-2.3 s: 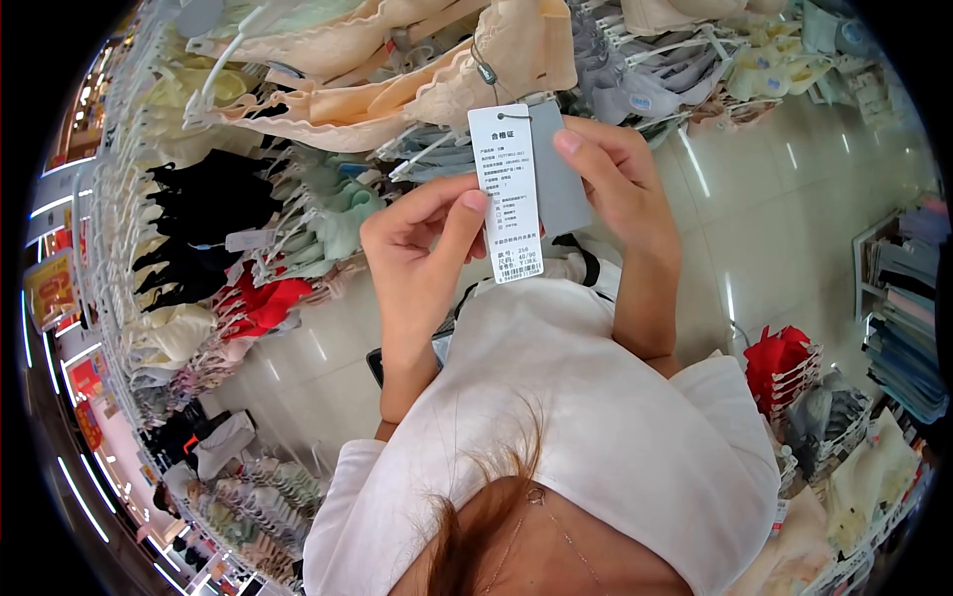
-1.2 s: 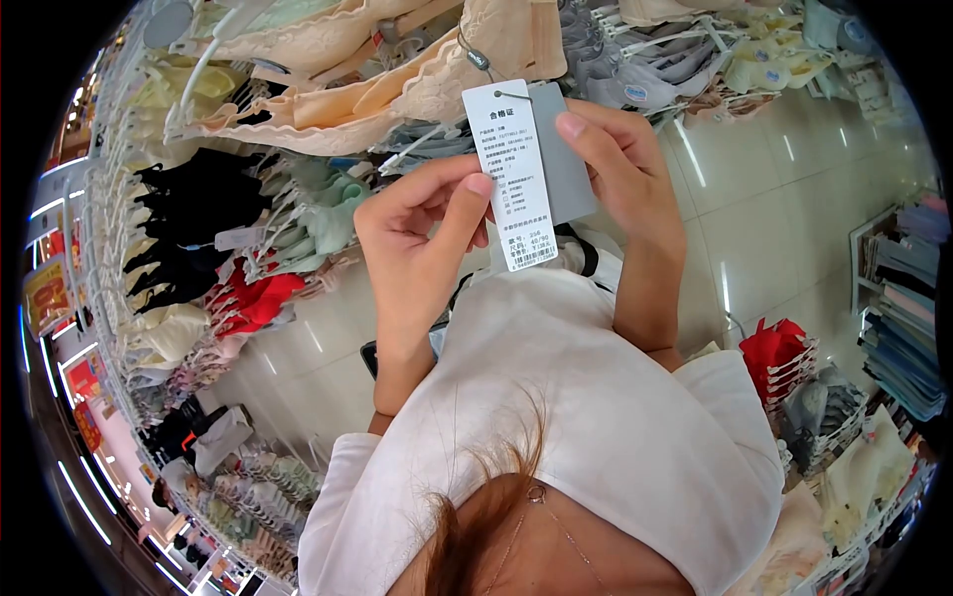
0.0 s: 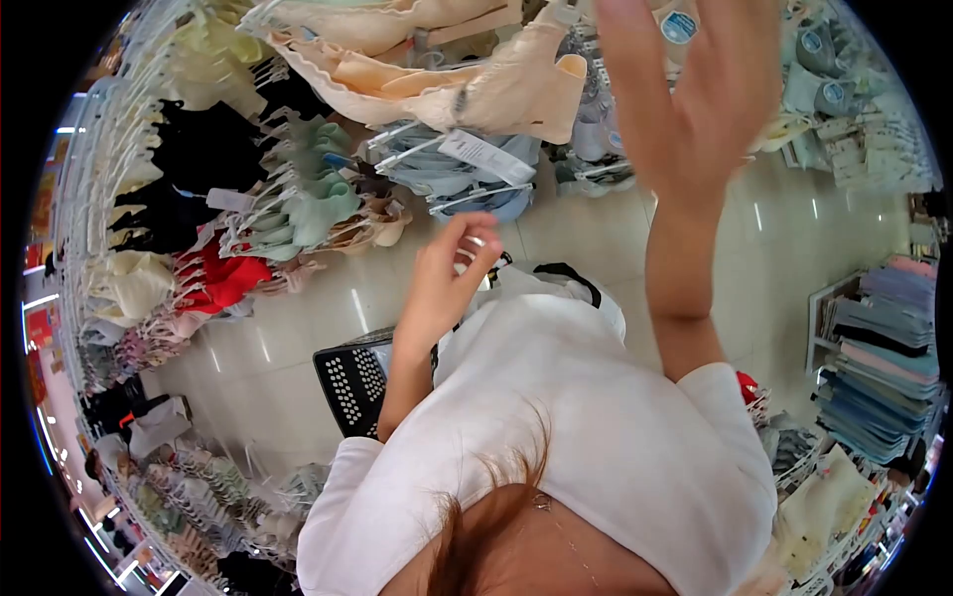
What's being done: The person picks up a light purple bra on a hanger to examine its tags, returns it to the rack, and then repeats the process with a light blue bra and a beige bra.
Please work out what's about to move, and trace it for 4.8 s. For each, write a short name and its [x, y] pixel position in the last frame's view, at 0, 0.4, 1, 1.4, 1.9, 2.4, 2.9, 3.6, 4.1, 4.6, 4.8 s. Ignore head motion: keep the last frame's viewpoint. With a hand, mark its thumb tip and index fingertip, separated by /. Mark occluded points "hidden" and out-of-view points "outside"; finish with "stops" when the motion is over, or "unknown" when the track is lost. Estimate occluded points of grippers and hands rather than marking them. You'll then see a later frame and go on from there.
beige lace bra on a hanger: [439, 94] [414, 109] [391, 124] [369, 35] [363, 52] stops
pale grey-blue lace bra on a hanger: [444, 168] [444, 168] [444, 168] [444, 168] [431, 166] [438, 181] [414, 214] [352, 122] [427, 160] [430, 160] [430, 146]

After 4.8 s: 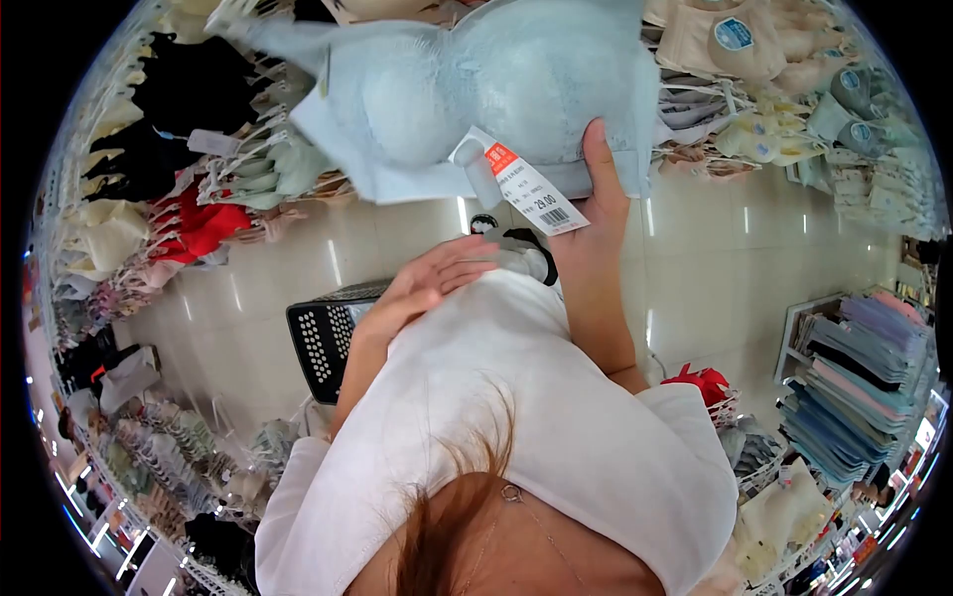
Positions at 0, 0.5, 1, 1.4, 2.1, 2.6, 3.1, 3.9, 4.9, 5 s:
pale grey-blue lace bra on a hanger: [469, 101] [452, 119] [453, 126] [466, 129] [438, 116] [468, 115] [457, 113] [376, 154] [369, 146] [369, 150]
left hand: [434, 286]/[470, 225] [352, 183]/[375, 135] [364, 187]/[342, 158] [381, 195]/[393, 155] [359, 178]/[385, 184] [376, 177]/[397, 197] [302, 181]/[305, 200] [251, 209]/[236, 192] [273, 185]/[295, 158] [270, 190]/[291, 160]
right hand: [601, 123]/[582, 104] [607, 143]/[564, 122] [626, 147]/[556, 122] [641, 159]/[589, 133] [508, 210]/[489, 181] [520, 234]/[508, 200] [566, 126]/[560, 112] [618, 167]/[598, 161] [517, 132]/[509, 99] [534, 120]/[529, 114]

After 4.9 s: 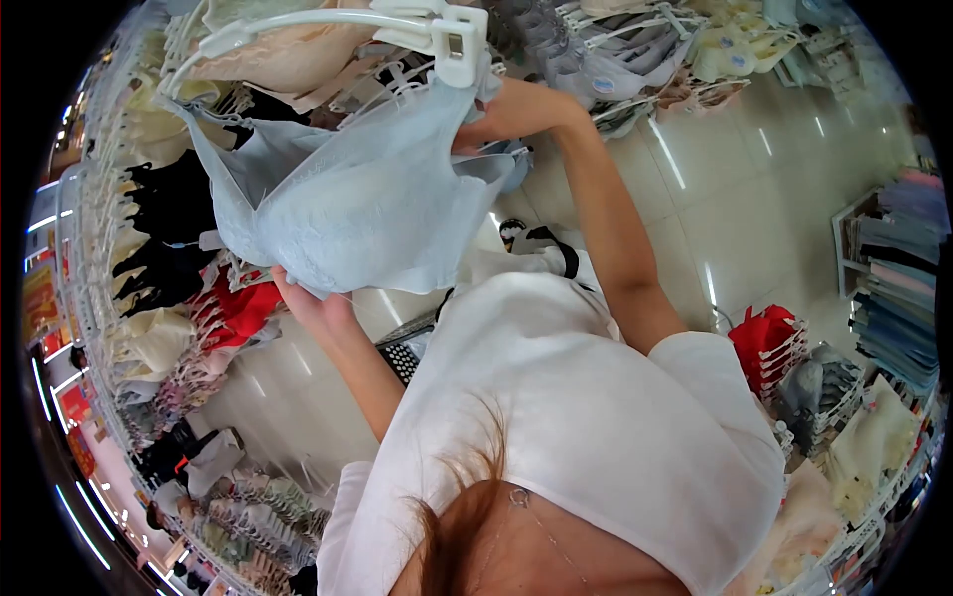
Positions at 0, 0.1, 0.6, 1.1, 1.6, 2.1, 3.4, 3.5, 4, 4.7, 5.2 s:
pale grey-blue lace bra on a hanger: [343, 201] [343, 205] [420, 107] [402, 124] [412, 105] [420, 101] [405, 107] [405, 109] [403, 110] [387, 118] [378, 113]
left hand: [277, 260]/[288, 232] [274, 265]/[284, 235] [390, 204]/[408, 200] [527, 201]/[540, 196] [505, 186]/[540, 197] [495, 173]/[532, 186] [448, 152]/[479, 170] [444, 157]/[480, 176] [497, 182]/[467, 150] [473, 192]/[440, 171] [410, 215]/[397, 196]
right hand: [444, 143]/[431, 116] [456, 126]/[457, 121] [552, 137]/[498, 139] [536, 154]/[488, 139] [530, 139]/[478, 126] [525, 139]/[510, 120] [551, 161]/[500, 155] [547, 163]/[499, 151] [516, 172]/[467, 181] [507, 160]/[442, 199] [585, 53]/[552, 49]

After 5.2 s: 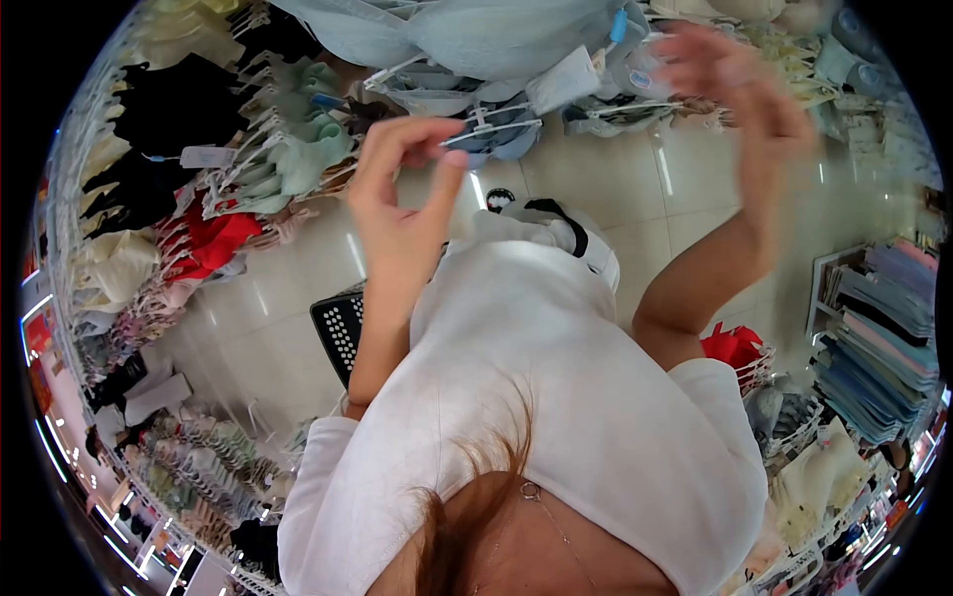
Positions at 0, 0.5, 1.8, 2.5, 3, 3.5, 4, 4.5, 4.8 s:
pale grey-blue lace bra on a hanger: [454, 33] [396, 23] [527, 141] [480, 90] [463, 94] [476, 97] stops
sky-blue bra on a hanger: [491, 139] [491, 139] [491, 139] [491, 139] [491, 139] [491, 139] [482, 152] [522, 175] [499, 153]
left hand: [458, 157]/[448, 132] [323, 240]/[330, 225] [295, 267]/[301, 259] unknown

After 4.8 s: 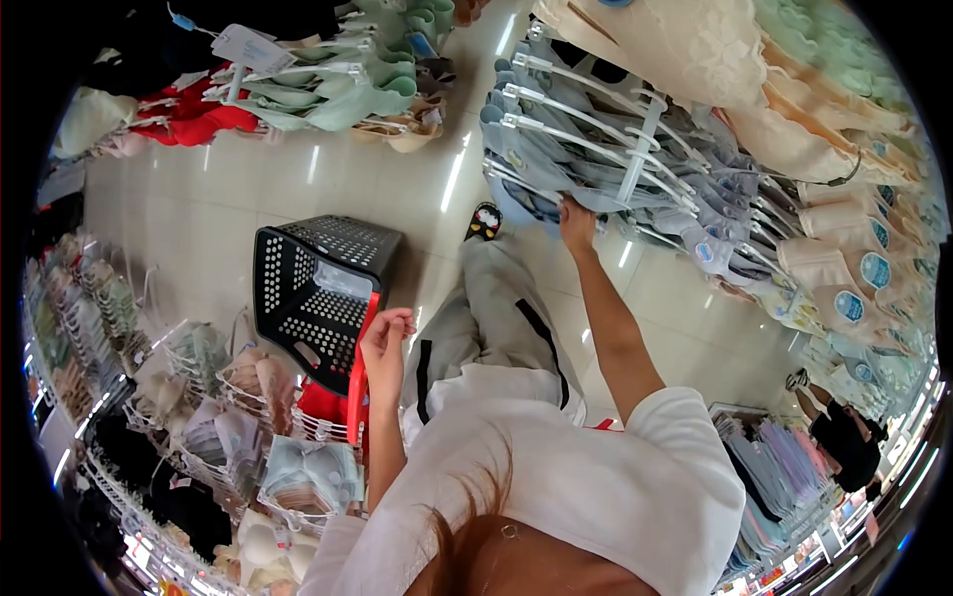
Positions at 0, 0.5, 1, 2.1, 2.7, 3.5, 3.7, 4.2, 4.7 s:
sky-blue bra on a hanger: [536, 206] [536, 202] [545, 203] [506, 315] [693, 354] [623, 191] [626, 212] [578, 294] [578, 291]
left hand: [399, 317]/[410, 314] [391, 314]/[401, 309] [362, 325]/[372, 318] [445, 324]/[436, 296] [534, 244]/[526, 203] [454, 139]/[478, 129] [497, 199]/[533, 167] [530, 306]/[516, 246] [549, 345]/[522, 295]
right hand: [560, 206]/[562, 196] [565, 199]/[567, 195] [578, 194]/[580, 187] [583, 315]/[588, 305] unknown

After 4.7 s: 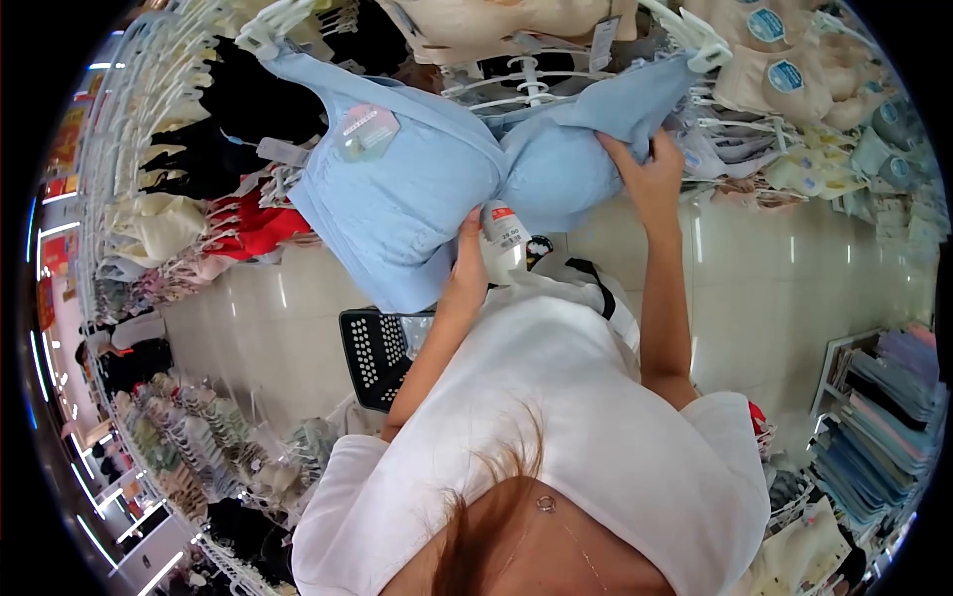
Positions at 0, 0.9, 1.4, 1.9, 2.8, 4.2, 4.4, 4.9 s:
sky-blue bra on a hanger: [491, 179] [486, 237] [446, 243] [472, 241] [499, 163] [483, 165] [505, 163] [590, 142]
right hand: [605, 138]/[619, 123] [548, 231]/[543, 213] [491, 213]/[475, 156] [527, 185]/[490, 148] [586, 216]/[603, 195] [708, 219]/[653, 210] [684, 240]/[618, 238] [684, 227]/[615, 216]

